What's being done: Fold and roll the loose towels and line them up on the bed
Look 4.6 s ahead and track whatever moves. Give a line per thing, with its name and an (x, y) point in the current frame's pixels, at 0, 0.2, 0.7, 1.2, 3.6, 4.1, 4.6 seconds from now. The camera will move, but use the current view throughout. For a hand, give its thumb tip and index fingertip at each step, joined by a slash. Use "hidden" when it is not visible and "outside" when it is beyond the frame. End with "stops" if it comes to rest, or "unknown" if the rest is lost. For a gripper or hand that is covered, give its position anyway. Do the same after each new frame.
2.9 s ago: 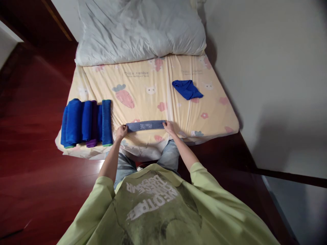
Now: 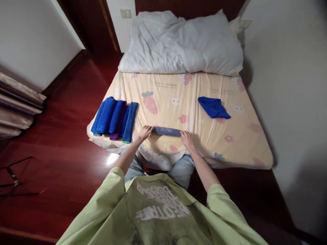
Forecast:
gray towel with white lettering: (166, 131) (166, 133) (149, 132) (127, 121) (125, 118) stops
left hand: (150, 131)/(154, 129) (149, 136)/(152, 133) (135, 148)/(140, 144) (121, 137)/(123, 131) (149, 162)/(153, 163) (147, 164)/(151, 164) unknown
right hand: (182, 137)/(179, 133) (184, 136)/(179, 132) (164, 119)/(159, 117) (131, 104)/(129, 106) (222, 134)/(221, 127) (209, 115)/(210, 111) (209, 113)/(210, 108)

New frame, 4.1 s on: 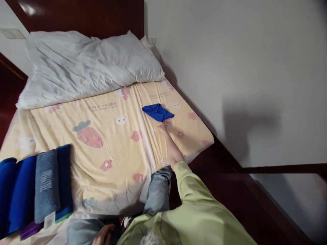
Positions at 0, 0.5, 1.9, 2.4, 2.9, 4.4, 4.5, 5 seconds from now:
thin blue towel: (158, 112) (155, 115) (125, 173) (129, 171) (128, 175) (137, 197) (131, 198) (117, 193)
right hand: (157, 126)/(156, 122) (155, 126)/(153, 120) (122, 180)/(113, 172) (122, 186)/(115, 188) (115, 185)/(115, 184) (186, 177)/(188, 166) (186, 178)/(188, 168) (176, 169)/(173, 167)

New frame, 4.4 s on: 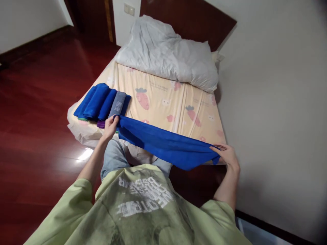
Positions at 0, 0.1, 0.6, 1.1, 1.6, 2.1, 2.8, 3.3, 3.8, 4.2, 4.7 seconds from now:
thin blue towel: (166, 144) (163, 142) (154, 136) (161, 134) (174, 124) (175, 131) (175, 127) (167, 123) (163, 121) (165, 119) (168, 121)
left hand: (120, 116)/(116, 123) (120, 112)/(115, 119) (123, 103)/(117, 111) (126, 97)/(126, 99) (131, 93)/(130, 96) (132, 94)/(130, 96) (135, 94)/(131, 95) (141, 97)/(138, 97) (140, 98)/(138, 97) (146, 116)/(145, 111) (133, 122)/(133, 121)
right hand: (209, 147)/(212, 145) (208, 149)/(209, 148) (193, 150)/(191, 148) (212, 144)/(210, 145) (237, 138)/(235, 140) unknown

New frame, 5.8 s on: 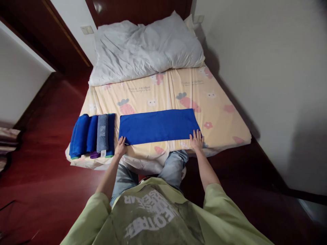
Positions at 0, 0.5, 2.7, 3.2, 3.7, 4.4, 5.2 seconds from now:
left hand: (124, 146)/(125, 137) (124, 150)/(123, 143) unknown
right hand: (191, 135)/(194, 130) (191, 136)/(196, 132) (161, 139)/(160, 134) (161, 138)/(160, 133) (161, 137)/(158, 135) stops

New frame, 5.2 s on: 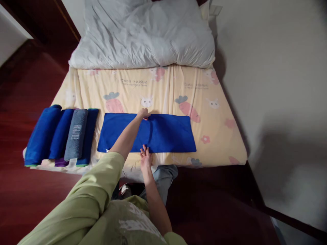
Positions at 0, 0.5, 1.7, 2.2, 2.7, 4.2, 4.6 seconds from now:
thin blue towel: (148, 133) (147, 134) (67, 143) (54, 136) (91, 166) (125, 147) (126, 148)
left hand: (150, 116)/(148, 118) (144, 105)/(141, 110) outside outside outside/(1, 124) (105, 171)/(106, 169) (105, 174)/(105, 173)
right hand: (148, 148)/(146, 147) (155, 151)/(153, 153) (126, 102)/(154, 127) (114, 89)/(150, 106) (155, 143)/(171, 146) (148, 164)/(150, 162) (151, 165)/(152, 160)

